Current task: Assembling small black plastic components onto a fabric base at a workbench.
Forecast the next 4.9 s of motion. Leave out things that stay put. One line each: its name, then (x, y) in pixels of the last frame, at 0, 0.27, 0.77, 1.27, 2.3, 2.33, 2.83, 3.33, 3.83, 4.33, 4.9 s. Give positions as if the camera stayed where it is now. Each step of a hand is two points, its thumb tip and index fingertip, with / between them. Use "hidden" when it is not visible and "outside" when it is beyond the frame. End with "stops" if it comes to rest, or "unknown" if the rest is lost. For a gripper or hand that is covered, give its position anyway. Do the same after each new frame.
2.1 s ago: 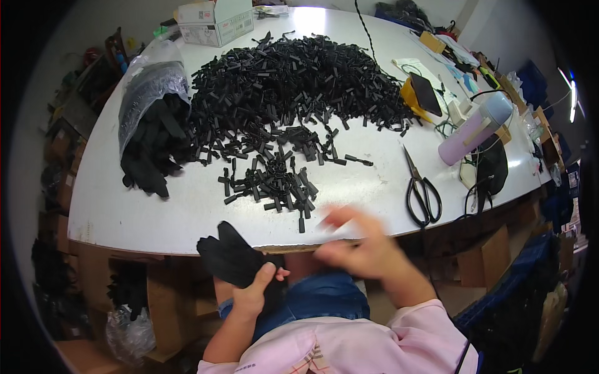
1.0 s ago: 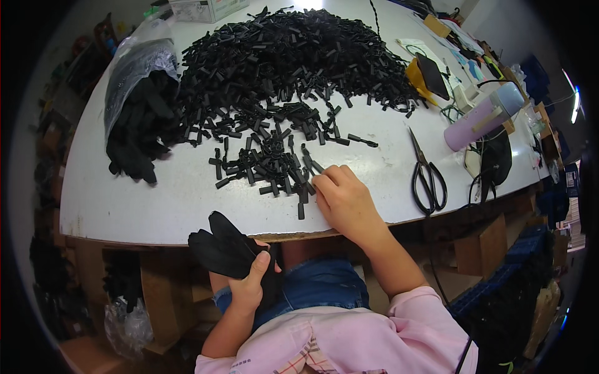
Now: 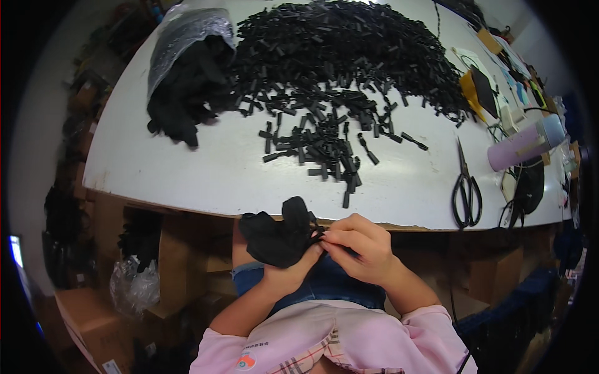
bundle of black fabric strips: (281, 238) (266, 242) (264, 235) (263, 243) (249, 223) (254, 221) (284, 232) (290, 242) (269, 236) (269, 232) (230, 227)
left hand: (320, 246)/(317, 230) (312, 245)/(307, 229) (307, 249)/(304, 234) (309, 247)/(304, 231) (279, 230)/(281, 223) (281, 232)/(284, 224) (310, 246)/(315, 241) (323, 269)/(321, 238) (304, 262)/(299, 244) (294, 243)/(301, 236) (255, 227)/(262, 225)
right hand: (330, 241)/(328, 235) (323, 245)/(323, 237) (320, 246)/(322, 245) (319, 246)/(321, 242) (305, 276)/(312, 267) (307, 272)/(313, 264) outside (316, 253)/(318, 242) (320, 247)/(324, 242) (307, 244)/(315, 244) (350, 191)/(358, 163)

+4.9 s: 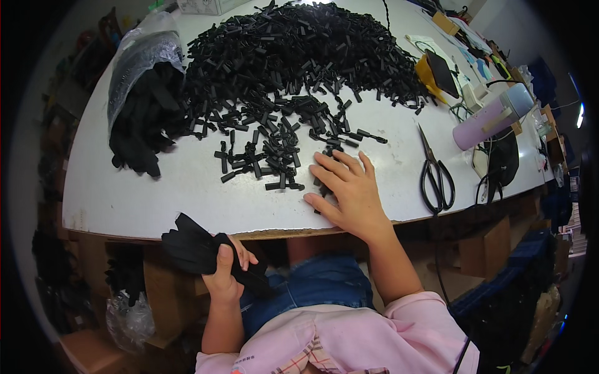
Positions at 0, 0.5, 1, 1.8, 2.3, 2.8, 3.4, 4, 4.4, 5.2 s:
bundle of black fabric strips: (201, 251) (228, 260) (258, 304) (240, 257) (231, 259) (235, 259) (234, 263) (230, 255) (219, 246) (247, 265)
black zipper slider with pull tab: (335, 152) (357, 158) stops
left hand: (224, 247)/(232, 244) (269, 258)/(260, 249) (289, 271)/(289, 264) (283, 252)/(276, 242) (277, 248)/(267, 238) (278, 257)/(275, 244) (279, 256)/(274, 245) (272, 255)/(267, 249) (253, 245)/(251, 239) (281, 272)/(274, 264)
right hand: (313, 197)/(318, 168) (306, 215)/(310, 195) (291, 260)/(290, 261) (294, 250)/(288, 240) (287, 249)/(287, 242) (288, 251)/(290, 250) (287, 256)/(288, 253) (283, 263)/(288, 258) (279, 279)/(286, 270) (295, 241)/(297, 234)

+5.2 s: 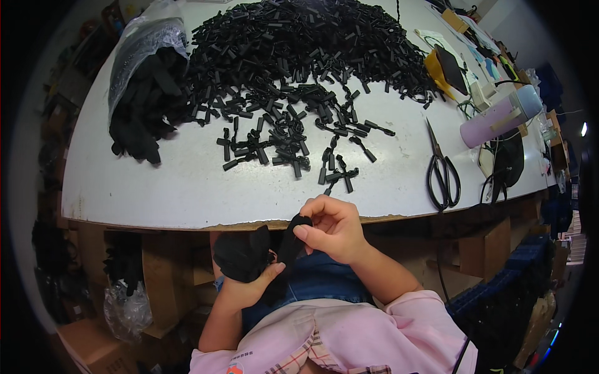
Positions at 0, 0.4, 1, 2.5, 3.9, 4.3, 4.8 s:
bundle of black fabric strips: (247, 256) (246, 246) (243, 247) (229, 228) (233, 258) (241, 270) (245, 248)
left hand: (282, 264)/(274, 256) (292, 250)/(280, 238) (283, 254)/(275, 235) (261, 239)/(258, 230) (280, 251)/(274, 246) (288, 256)/(280, 250) (286, 243)/(282, 236)
right hand: (298, 233)/(300, 226) (290, 243)/(292, 236) (290, 247)/(291, 239) (280, 263)/(287, 253) (291, 249)/(288, 242) (307, 236)/(303, 230) (345, 193)/(347, 185)

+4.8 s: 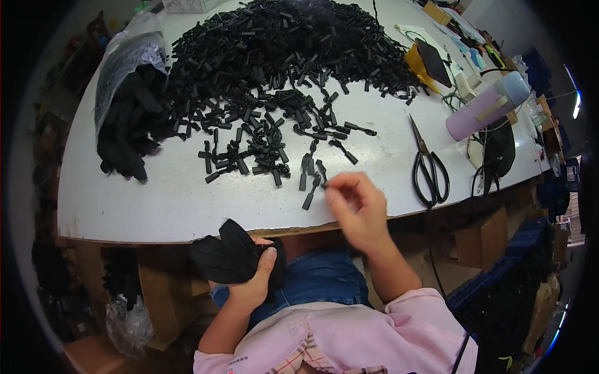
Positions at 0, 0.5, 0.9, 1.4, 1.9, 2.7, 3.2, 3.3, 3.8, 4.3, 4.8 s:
bundle of black fabric strips: (232, 257) (227, 254) (222, 256) (220, 265) (221, 251) (220, 260) (203, 242) (213, 241) (216, 252) (209, 257) (211, 250)
black zipper slider with pull tab: (328, 185) (265, 234) (262, 231) (269, 242) (270, 249) hidden hidden hidden hidden hidden hidden
left hand: (272, 250)/(268, 244) (273, 253)/(265, 242) (268, 254)/(259, 239) (265, 254)/(258, 243) (264, 258)/(257, 244) (264, 259)/(260, 245) (241, 243)/(240, 240) (248, 248)/(246, 243) (257, 260)/(247, 246) (243, 257)/(243, 251) (220, 243)/(226, 238)
right hand: (328, 197)/(329, 190) (281, 249)/(275, 239) (278, 251)/(270, 238) (277, 254)/(276, 246) (276, 257)/(278, 254) (274, 257)/(274, 256) (266, 278)/(263, 266) (256, 262)/(253, 247) (267, 256)/(268, 258) (256, 266)/(248, 257) unknown

